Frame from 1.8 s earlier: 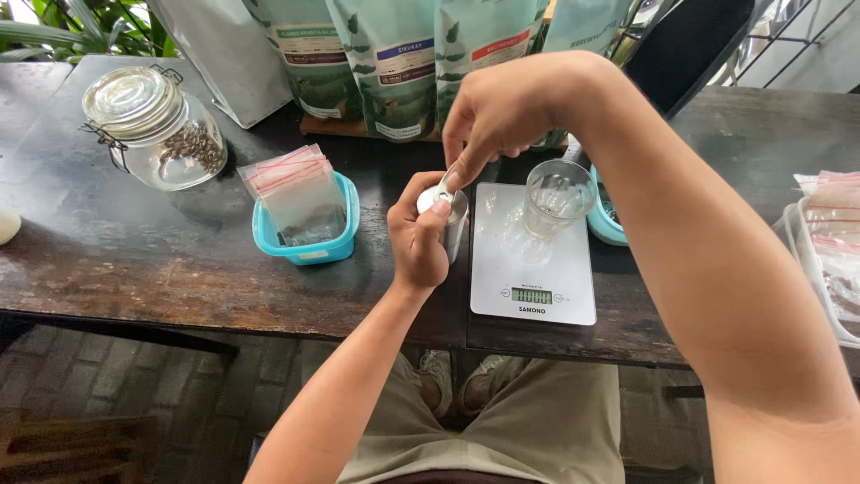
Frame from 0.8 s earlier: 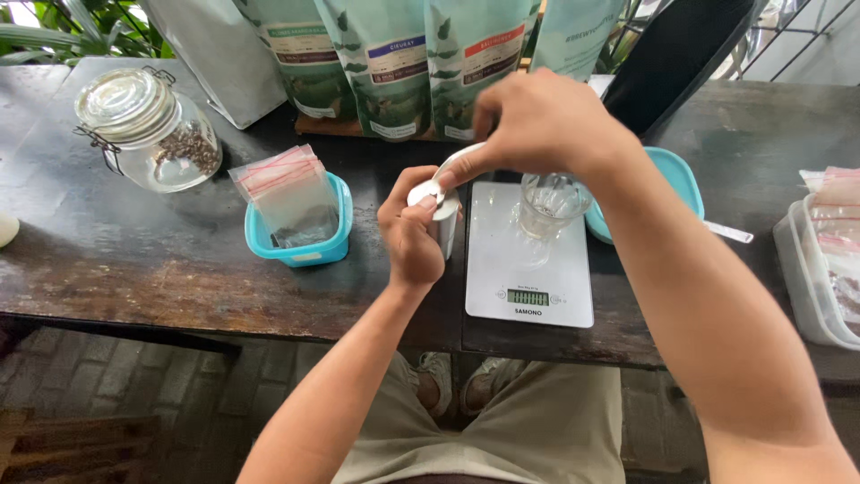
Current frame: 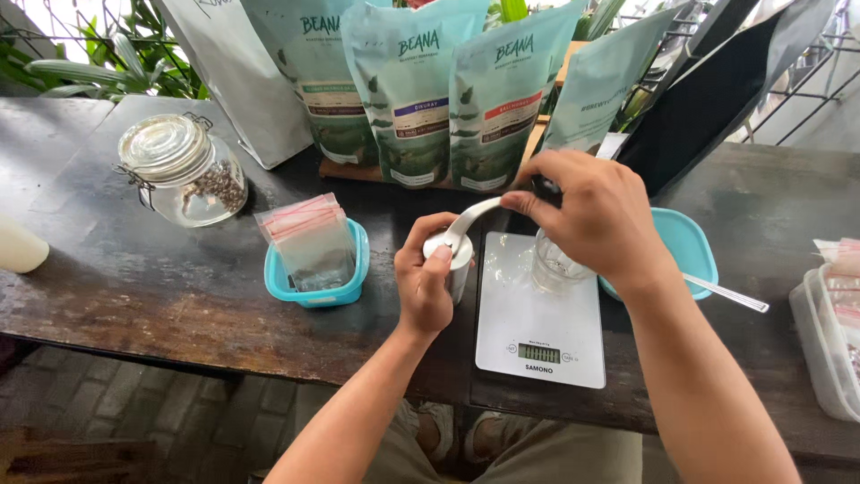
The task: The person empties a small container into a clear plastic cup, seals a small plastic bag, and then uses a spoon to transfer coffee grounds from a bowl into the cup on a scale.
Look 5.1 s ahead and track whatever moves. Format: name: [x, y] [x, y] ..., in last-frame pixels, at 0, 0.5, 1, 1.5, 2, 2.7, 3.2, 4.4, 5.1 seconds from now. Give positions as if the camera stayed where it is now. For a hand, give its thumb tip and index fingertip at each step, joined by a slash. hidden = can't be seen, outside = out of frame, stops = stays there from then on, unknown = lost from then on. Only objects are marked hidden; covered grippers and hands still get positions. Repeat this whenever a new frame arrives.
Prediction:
steel hand coffee grinder: [454, 265] [454, 260] [457, 263] [458, 259] [459, 256] [466, 248] [455, 235] [453, 213] [451, 202]
left hand: [447, 251]/[463, 225] [450, 250]/[468, 232] [450, 248]/[463, 228] [449, 246]/[464, 230] [449, 246]/[464, 226] [470, 256]/[445, 234] [476, 234]/[441, 218] [479, 227]/[425, 183] [366, 256]/[366, 264]
right hand: [505, 195]/[522, 179] [519, 191]/[517, 148] [536, 185]/[522, 157] [536, 187]/[526, 165] [541, 188]/[529, 163] [544, 179]/[536, 159] [540, 196]/[531, 155] [558, 186]/[573, 132] [537, 217]/[535, 199]

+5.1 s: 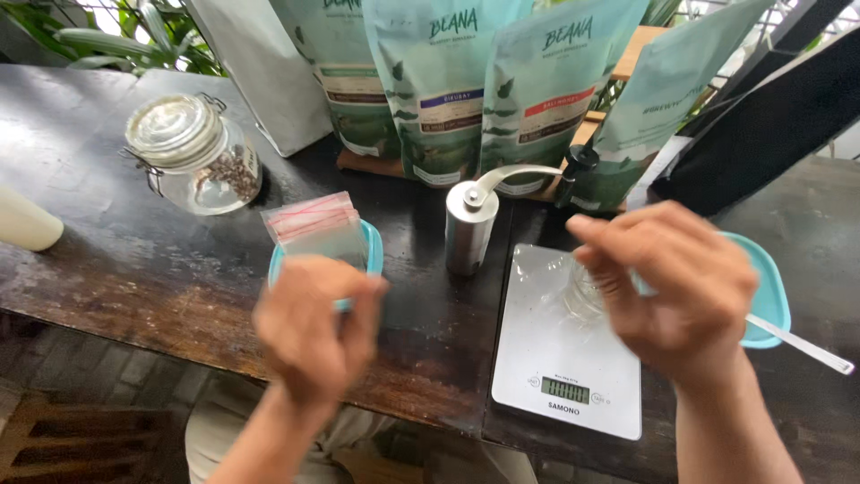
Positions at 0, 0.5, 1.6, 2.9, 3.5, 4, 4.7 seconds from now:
small clear zip bag: [322, 242] [327, 256] [567, 303] [594, 273] [583, 278] [591, 304] [605, 302]
left hand: [367, 280]/[368, 287] [314, 241]/[298, 239] [562, 284]/[557, 280] [589, 266]/[568, 259] [599, 290]/[557, 263] [601, 365]/[632, 249] [621, 372]/[645, 260]
right hand: [578, 251]/[577, 227] [528, 283]/[525, 258] [591, 279]/[601, 280] [605, 284]/[635, 241] [614, 279]/[612, 269] [628, 311]/[622, 314] [641, 314]/[633, 312]

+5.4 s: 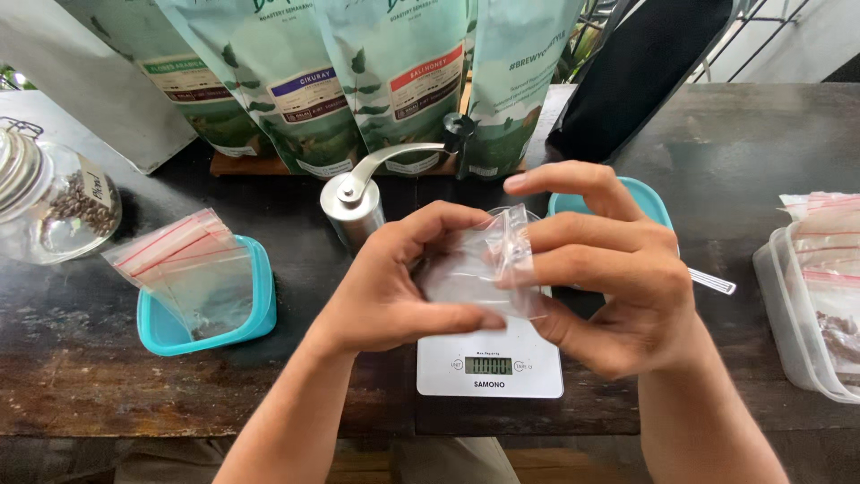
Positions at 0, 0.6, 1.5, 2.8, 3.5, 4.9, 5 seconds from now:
small clear zip bag: [481, 269] [503, 234] [475, 252] [572, 168] [548, 214] [532, 219] [533, 217]
left hand: [489, 319]/[490, 227] [457, 233]/[456, 223] [508, 268]/[484, 211] [494, 310]/[496, 187] [493, 224]/[477, 176] [483, 222]/[484, 195] [483, 224]/[485, 194]
right hand: [534, 294]/[519, 291] [542, 260]/[561, 268] [529, 329]/[508, 271] [642, 152]/[624, 168] [602, 189]/[594, 195] [584, 252]/[588, 227] [584, 248]/[587, 227]

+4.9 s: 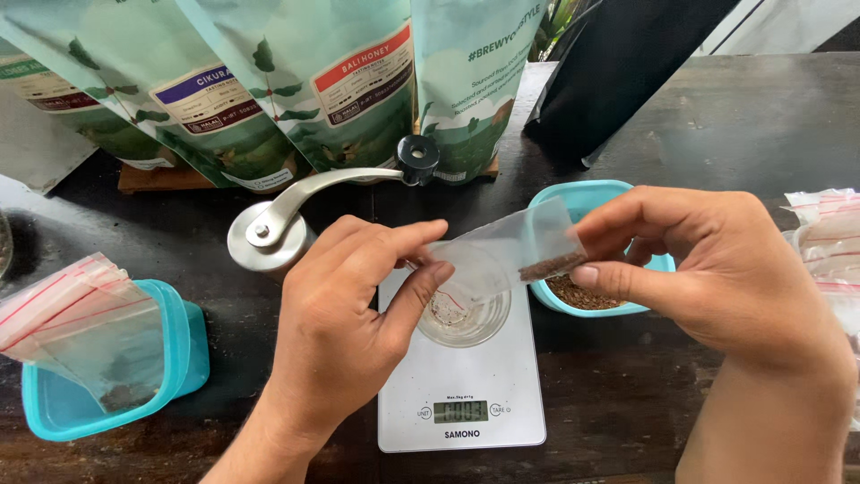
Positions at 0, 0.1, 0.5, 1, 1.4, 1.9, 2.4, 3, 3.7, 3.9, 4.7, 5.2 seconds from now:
small clear zip bag: [508, 250] [509, 249] [503, 253] [491, 264] [500, 269] [497, 273] [501, 270] [499, 258] [485, 268] [488, 259] [497, 266] [497, 273]
left hand: [445, 261]/[445, 230] [445, 264]/[445, 228] [454, 272]/[448, 228] [454, 272]/[456, 235] [461, 280]/[458, 245] [461, 283]/[464, 252] [470, 287]/[464, 250] [449, 279]/[449, 261] [452, 293]/[455, 253] [447, 281]/[455, 253] [464, 293]/[465, 260] [470, 288]/[453, 274]
right hand: [571, 282]/[575, 251] [572, 279]/[575, 253] [574, 275]/[588, 252] [555, 276]/[570, 251] [544, 279]/[548, 234] [511, 271]/[517, 254] [513, 266]/[523, 263] [506, 271]/[525, 271] [505, 279]/[508, 271] [494, 284]/[504, 261] [508, 274]/[525, 257] [511, 270]/[523, 238]

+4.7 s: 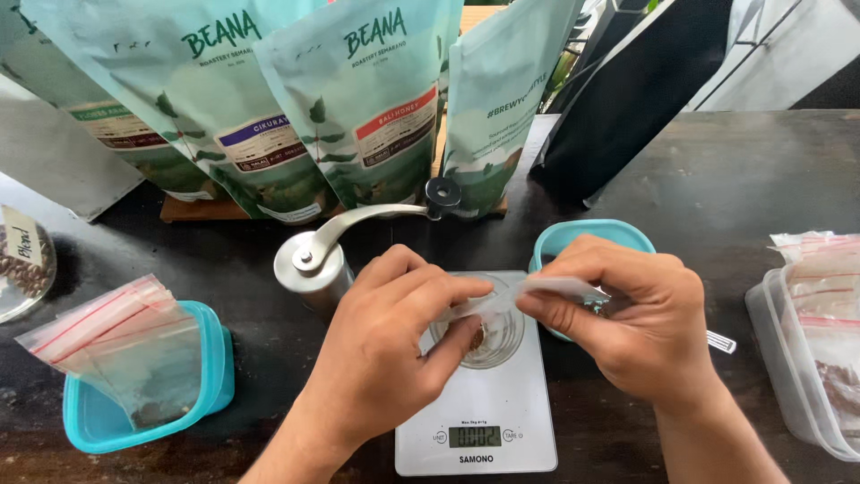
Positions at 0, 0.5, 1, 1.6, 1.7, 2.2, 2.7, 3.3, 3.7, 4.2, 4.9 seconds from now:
small clear zip bag: [511, 296] [511, 302] [519, 315] [514, 289] [519, 293] [523, 296] [527, 293] [515, 302] [528, 297] [561, 348] [648, 411]
left hand: [481, 321]/[483, 290] [488, 315]/[472, 302] [481, 319]/[482, 304] [485, 315]/[477, 292] [477, 307]/[479, 298] [481, 312]/[479, 300] [469, 301]/[465, 296] [469, 300]/[464, 299] [465, 295]/[481, 277] [506, 342]/[524, 318] outside/[678, 483]
right hand: [520, 304]/[535, 289] [523, 301]/[534, 272] [544, 285]/[560, 268] [525, 293]/[542, 272] [523, 306]/[543, 271] [561, 275]/[570, 281] [551, 318]/[553, 263] [509, 297]/[515, 290] [526, 308]/[557, 231] [552, 361]/[603, 252] [684, 448]/[676, 439]

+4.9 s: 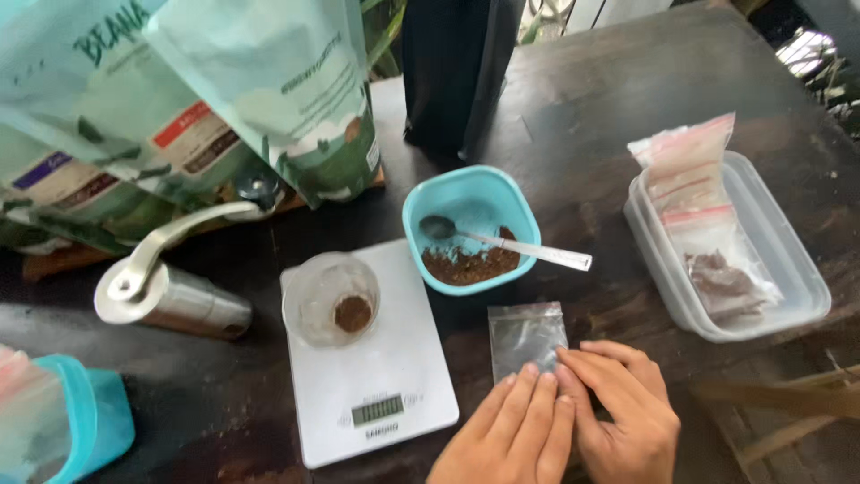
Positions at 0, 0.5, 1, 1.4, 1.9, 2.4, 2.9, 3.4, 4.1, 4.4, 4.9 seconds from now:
long metal spoon: [505, 243] [505, 243] [497, 245] [514, 254] [541, 271] [537, 290] [552, 274] [549, 276] [431, 313] [435, 326] [565, 273]
blue bowl of coffee grounds: [472, 231] [472, 231] [481, 253] [492, 260] [496, 261] [495, 260] [486, 254] [482, 248] [480, 248] [481, 247] [490, 255]
left hand: [556, 426]/[564, 399] [573, 381]/[572, 368] [474, 308]/[487, 289] [477, 317]/[495, 303] [477, 330]/[497, 307] [482, 324]/[499, 304] [470, 317]/[488, 298] [502, 330]/[487, 297] [492, 346]/[490, 302] [487, 353]/[491, 302] [515, 365]/[499, 316]
right hand: [568, 366]/[563, 360] [581, 309]/[639, 242] [558, 272]/[565, 271] [589, 301]/[601, 297] [622, 291]/[630, 290] [607, 289]/[611, 290] [633, 279]/[628, 275] [651, 286]/[642, 282] [508, 346]/[512, 325] [534, 369]/[512, 342] [650, 304]/[649, 292]

